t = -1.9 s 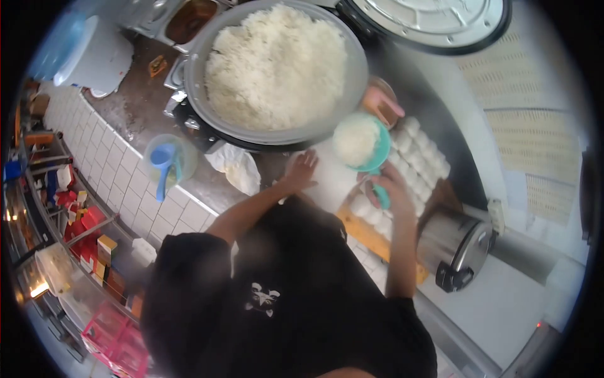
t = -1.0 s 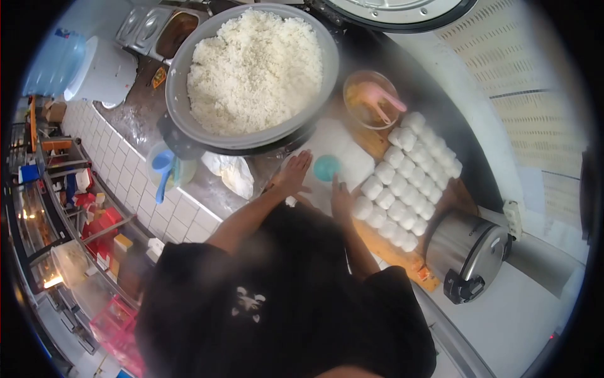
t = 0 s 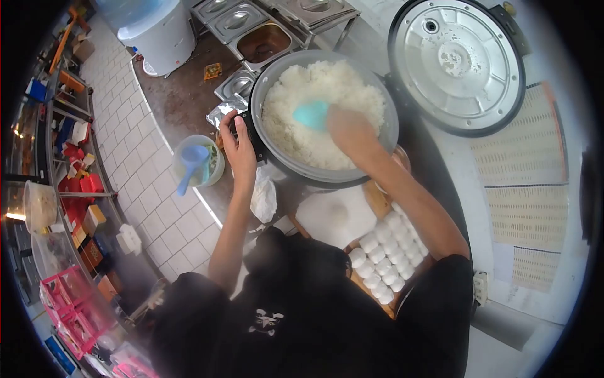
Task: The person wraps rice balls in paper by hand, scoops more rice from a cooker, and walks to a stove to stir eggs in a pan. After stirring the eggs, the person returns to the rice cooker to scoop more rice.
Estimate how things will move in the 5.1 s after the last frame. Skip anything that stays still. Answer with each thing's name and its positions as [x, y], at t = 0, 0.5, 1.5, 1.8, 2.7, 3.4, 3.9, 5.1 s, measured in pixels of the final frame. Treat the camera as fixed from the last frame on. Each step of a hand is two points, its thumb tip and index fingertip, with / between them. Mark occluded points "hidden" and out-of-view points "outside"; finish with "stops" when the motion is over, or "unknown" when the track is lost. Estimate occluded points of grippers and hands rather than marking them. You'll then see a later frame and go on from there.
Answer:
teal plastic rice scoop: [314, 116] [310, 124] [307, 142] [305, 137] [312, 133] stops
white paper wrapper with rice ball: [336, 215] [336, 215] [336, 215] [336, 215] [346, 220] [337, 218] [327, 221] [329, 225]
left hand: [238, 119]/[239, 113] [240, 121]/[238, 114] [242, 122]/[239, 113] [244, 122]/[241, 113] [366, 215]/[367, 210] [341, 197]/[340, 195] [312, 222]/[307, 208] [317, 249]/[325, 242]
right hand: [338, 125]/[337, 123] [330, 131]/[330, 116] [330, 141]/[326, 144] [341, 124]/[343, 121] [365, 223]/[366, 224] [358, 227]/[364, 224] [334, 245]/[341, 243] [333, 241]/[340, 225]

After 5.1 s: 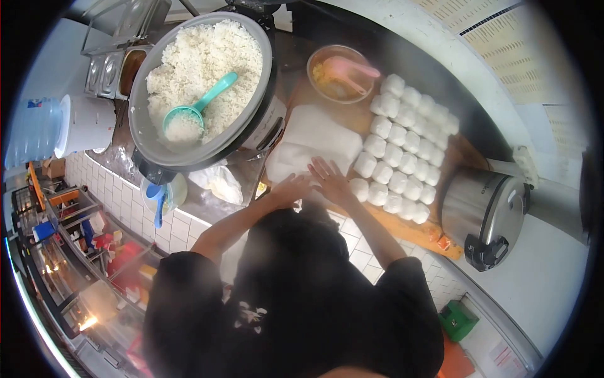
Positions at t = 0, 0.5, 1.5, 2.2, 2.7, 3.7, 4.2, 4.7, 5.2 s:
white paper wrapper with rice ball: [307, 170] [310, 174] [310, 170] [315, 164] [312, 164] [387, 155] [419, 123] [415, 116] hidden
left hand: [304, 202]/[308, 191] [307, 159]/[305, 156] [296, 163]/[294, 160] [308, 148]/[307, 146] [296, 148]/[303, 155] [381, 125]/[392, 141] [387, 99]/[377, 97] [378, 116]/[377, 112] [304, 176]/[306, 172]
right hand: [314, 186]/[311, 167] [315, 175]/[319, 162] [326, 166]/[327, 164] [325, 157]/[324, 151] [331, 168]/[331, 163] [389, 160]/[393, 151] [426, 118]/[427, 126] [436, 114]/[438, 118] [206, 101]/[208, 91]

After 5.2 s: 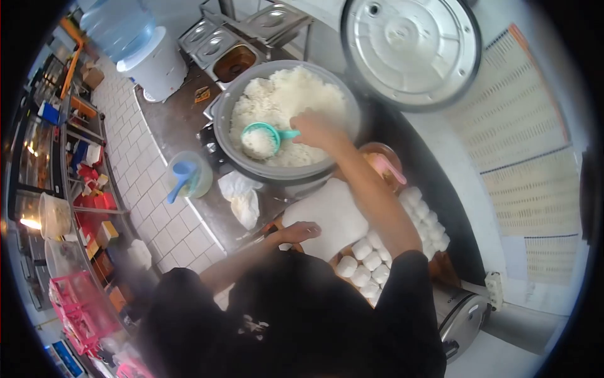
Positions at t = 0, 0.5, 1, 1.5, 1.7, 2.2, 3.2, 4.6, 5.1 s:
teal plastic rice scoop: [270, 138] [340, 179] [325, 227] [327, 226] [327, 224] [357, 109] [253, 146] [268, 126] [264, 140]
left hand: [319, 234]/[320, 232] [313, 235]/[321, 210] [307, 237]/[315, 204] [308, 236]/[314, 204] [307, 238]/[316, 204] [187, 174]/[217, 169] [203, 133]/[202, 126] stops
right hand: [294, 136]/[298, 130] [346, 200]/[342, 199] [332, 239]/[338, 226] [333, 245]/[333, 227] [335, 245]/[333, 227] [370, 131]/[374, 122] [269, 140]/[276, 140] [280, 127]/[284, 141] [278, 122]/[281, 121]

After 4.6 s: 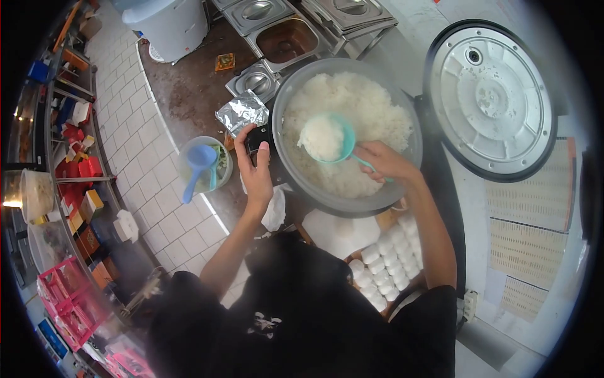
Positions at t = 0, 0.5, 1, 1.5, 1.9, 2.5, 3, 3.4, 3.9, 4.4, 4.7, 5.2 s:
teal plastic rice scoop: [335, 143] [323, 154] stops
white paper wrapper with rice ball: [342, 228] [342, 228] [348, 225] [356, 235] [350, 231] [338, 238] [347, 238] [337, 240] [342, 245] stops
left hand: [263, 144]/[255, 128] [264, 144]/[253, 128] [369, 275]/[374, 269] [369, 225]/[372, 220] [351, 212]/[349, 204] [318, 224]/[321, 212] [352, 214]/[357, 214] [327, 228]/[332, 225] [329, 248]/[336, 247] [339, 222]/[337, 218] [343, 216]/[346, 214] [330, 225]/[335, 224]
right hand: [354, 152]/[351, 165] [360, 152]/[362, 150] [367, 231]/[368, 231] [367, 236]/[371, 237] [363, 236]/[364, 234] [352, 251]/[355, 250] [362, 233]/[364, 227] [337, 251]/[342, 240] [331, 258]/[348, 242] [351, 242]/[351, 243] [352, 241]/[359, 240] [350, 251]/[351, 247]

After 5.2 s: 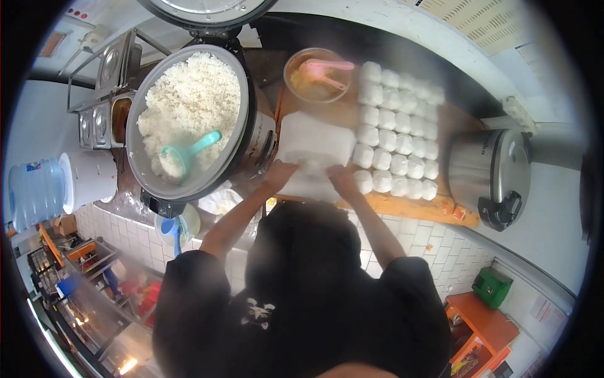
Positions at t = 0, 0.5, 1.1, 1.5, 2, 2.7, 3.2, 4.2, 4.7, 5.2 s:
teal plastic rice scoop: [185, 155] [185, 155] [185, 155] [185, 155] [185, 155] [185, 155] [180, 156] [309, 160] [317, 139] [178, 70]
white paper wrapper with rice ball: [311, 177] [313, 174] [336, 148] [372, 156] [424, 111] [420, 106] stops
left hand: [295, 171]/[299, 166] [303, 171]/[303, 164] [352, 159]/[338, 145] [377, 182]/[383, 147] [359, 130]/[359, 131] [295, 179]/[293, 174] [298, 181]/[292, 169] [306, 183]/[285, 152] [308, 196]/[294, 164] [141, 199]/[135, 196]
right hand: [332, 174]/[330, 170] [329, 168]/[325, 161] [355, 154]/[353, 151] [383, 146]/[368, 135] [429, 107]/[436, 115] [212, 113]/[218, 106] [205, 154]/[215, 153] [326, 180]/[316, 161] [323, 160]/[335, 140] [188, 48]/[182, 42]

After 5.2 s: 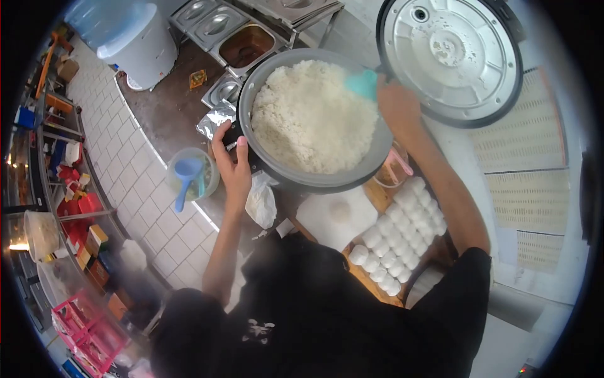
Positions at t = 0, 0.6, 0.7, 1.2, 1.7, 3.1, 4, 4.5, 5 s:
teal plastic rice scoop: [363, 85] [303, 149] [302, 146] [289, 136] [291, 135] [297, 136] stops
left hand: [239, 134]/[228, 124] [233, 135]/[227, 120] [230, 137]/[231, 124] [231, 138]/[227, 125] [234, 136]/[228, 123] [362, 212]/[369, 204] [332, 201]/[328, 191] [333, 198]/[331, 182] [344, 204]/[345, 203]
right hand: [391, 88]/[392, 79] [326, 153]/[330, 151] [324, 150]/[327, 149] [308, 145]/[316, 142] [314, 138]/[318, 147] [366, 215]/[368, 212] [351, 226]/[360, 226] [356, 223]/[364, 223] [356, 214]/[355, 209]

